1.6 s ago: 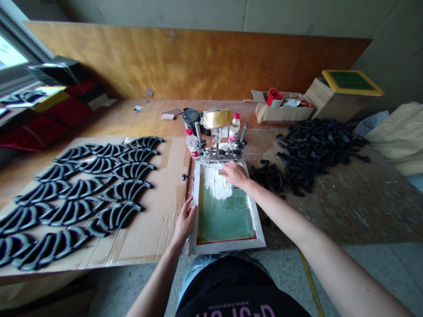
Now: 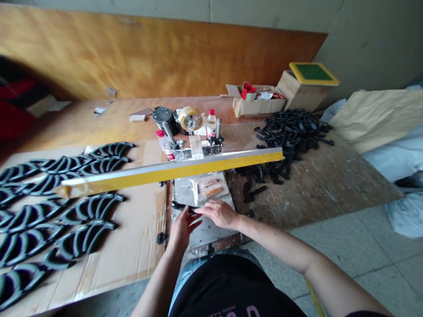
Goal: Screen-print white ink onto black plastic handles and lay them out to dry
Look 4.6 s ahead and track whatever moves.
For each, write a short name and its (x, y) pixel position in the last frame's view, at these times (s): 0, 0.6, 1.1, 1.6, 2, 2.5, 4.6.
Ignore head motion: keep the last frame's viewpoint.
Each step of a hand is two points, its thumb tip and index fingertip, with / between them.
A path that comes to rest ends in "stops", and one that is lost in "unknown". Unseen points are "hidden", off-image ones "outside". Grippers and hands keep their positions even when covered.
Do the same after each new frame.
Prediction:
screen printing frame with green mesh: (182, 170) (182, 170) (196, 163) (203, 209) (206, 207) (206, 208) (202, 209)
small wooden squeegee: (196, 145) (196, 145) (196, 145) (196, 145) (196, 185) (197, 192) (189, 152)
black plastic handle: (186, 208) (148, 230) stops
black plastic handle: hidden (234, 181) (203, 192) hidden hidden hidden (127, 241)
left hand: (187, 207)/(191, 211) (153, 221)/(146, 229) (138, 167)/(148, 168) (155, 200)/(164, 196) (176, 211)/(173, 204) (175, 210)/(172, 204) (155, 197)/(167, 194)
right hand: (209, 208)/(203, 209) (238, 184)/(234, 182) (206, 192)/(204, 191) unknown

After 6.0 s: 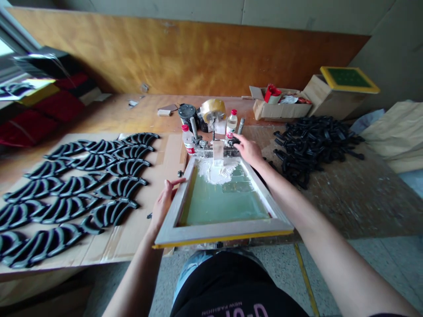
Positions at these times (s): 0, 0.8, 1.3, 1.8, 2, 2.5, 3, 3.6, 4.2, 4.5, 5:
screen printing frame with green mesh: (221, 199) (215, 158) (215, 158) (221, 204) (220, 202) (220, 201) (221, 202) (217, 161) (217, 161) (217, 161) (221, 203)
small wooden squeegee: (218, 150) (218, 150) (218, 150) (218, 150) (218, 150) (221, 184) (218, 158) (224, 145) stops
black plastic handle: hidden hidden (226, 184) hidden hidden hidden hidden (218, 184) (142, 235) stops
left hand: (172, 180)/(184, 179) (151, 223)/(157, 235) (160, 175)/(169, 177) (185, 190)/(190, 188) (193, 200)/(188, 191) (193, 200)/(187, 192) (186, 194)/(185, 188) (202, 186)/(209, 188) (148, 234)/(151, 247) (159, 200)/(159, 211) (183, 194)/(188, 192)
right hand: (236, 147)/(234, 139) (259, 189)/(254, 189) (230, 186)/(226, 183) (247, 167)/(243, 161) (228, 161)/(225, 151) (225, 184)/(223, 187) (219, 163)/(214, 151) (222, 192)/(221, 190) (269, 177)/(266, 177) (241, 179)/(237, 176) (248, 165)/(245, 163)

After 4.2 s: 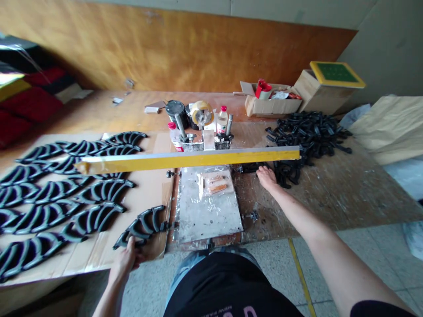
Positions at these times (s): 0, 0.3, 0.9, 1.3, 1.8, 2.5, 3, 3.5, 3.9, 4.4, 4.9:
screen printing frame with green mesh: (193, 160) (193, 160) (209, 203) (210, 201) (211, 202) (219, 159) (246, 148) stops
small wooden squeegee: (209, 140) (209, 140) (209, 140) (200, 177) (206, 185) (208, 139) stops
black plastic handle: hidden (226, 176) hidden hidden hidden (214, 182) (160, 225) hidden hidden hidden hidden
nested bunch of black handles: hidden hidden hidden hidden hidden hidden hidden (132, 224) (133, 222) (102, 205) (151, 136)
left hand: (135, 238)/(139, 251) (144, 203)/(145, 214) (168, 196)/(176, 193) (180, 204)/(178, 196) (179, 203)/(177, 196) (158, 166)/(169, 164) (138, 230)/(154, 237) (118, 240)/(123, 244) (150, 223)/(141, 221) (126, 203)/(116, 204) (161, 139)/(156, 140)
right hand: (261, 174)/(257, 174) (231, 178)/(228, 174) (239, 163)/(235, 161) (209, 178)/(208, 179) (209, 186)/(205, 185) (224, 179)/(222, 173) (162, 225)/(162, 220) (151, 229)/(149, 223) (145, 223)/(148, 219) (140, 225)/(138, 217) (156, 229)/(155, 215)

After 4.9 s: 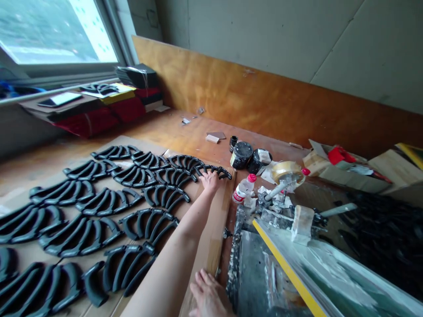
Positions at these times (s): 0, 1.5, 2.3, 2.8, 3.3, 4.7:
pile of black plastic handles: (387, 233) (387, 233) (368, 234) (356, 232) (360, 252) (353, 256)
left hand: (222, 179)/(216, 176) outside/(370, 312) (418, 204)/(398, 199) (405, 204)/(384, 201) (415, 225)/(383, 215) unknown
right hand: outside/(189, 286) outside outside (409, 214)/(400, 214) (410, 234)/(405, 234) (397, 228)/(393, 227)

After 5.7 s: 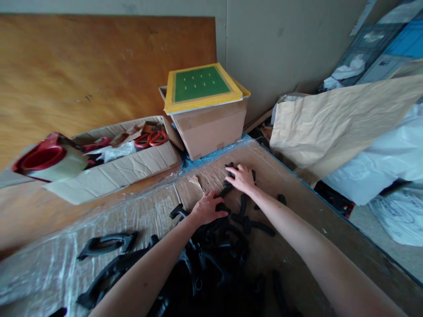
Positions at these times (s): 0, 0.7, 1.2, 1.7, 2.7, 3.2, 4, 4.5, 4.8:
pile of black plastic handles: (195, 269) outside outside outside outside outside stops
left hand: (229, 214)/(226, 204) outside/(144, 309) outside outside unknown
right hand: (227, 177)/(227, 169) (188, 294)/(178, 263) (234, 246)/(232, 228) (187, 304)/(192, 275) unknown

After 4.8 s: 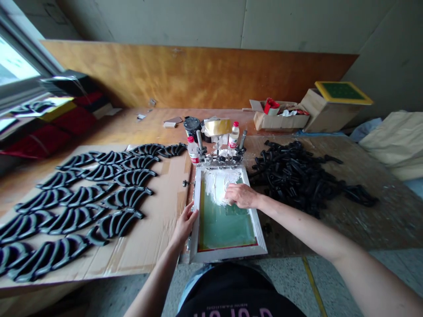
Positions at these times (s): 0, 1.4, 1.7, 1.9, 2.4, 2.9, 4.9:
screen printing frame with green mesh: (226, 213) (232, 171) (232, 171) (232, 171) (230, 213) (226, 213) (192, 175)
small wooden squeegee: (229, 193) (229, 155) (229, 155) (229, 155) (229, 155) (225, 171) (219, 153)
black plastic handle: hidden (187, 210) (178, 219) (171, 225) stops
black plastic handle: hidden hidden hidden (230, 192) hidden hidden (155, 233)
left hand: (198, 210)/(195, 203) (194, 209)/(197, 219) unknown
right hand: (230, 197)/(227, 201) (242, 205)/(236, 206) (263, 199)/(258, 198) (238, 196)/(232, 192) unknown

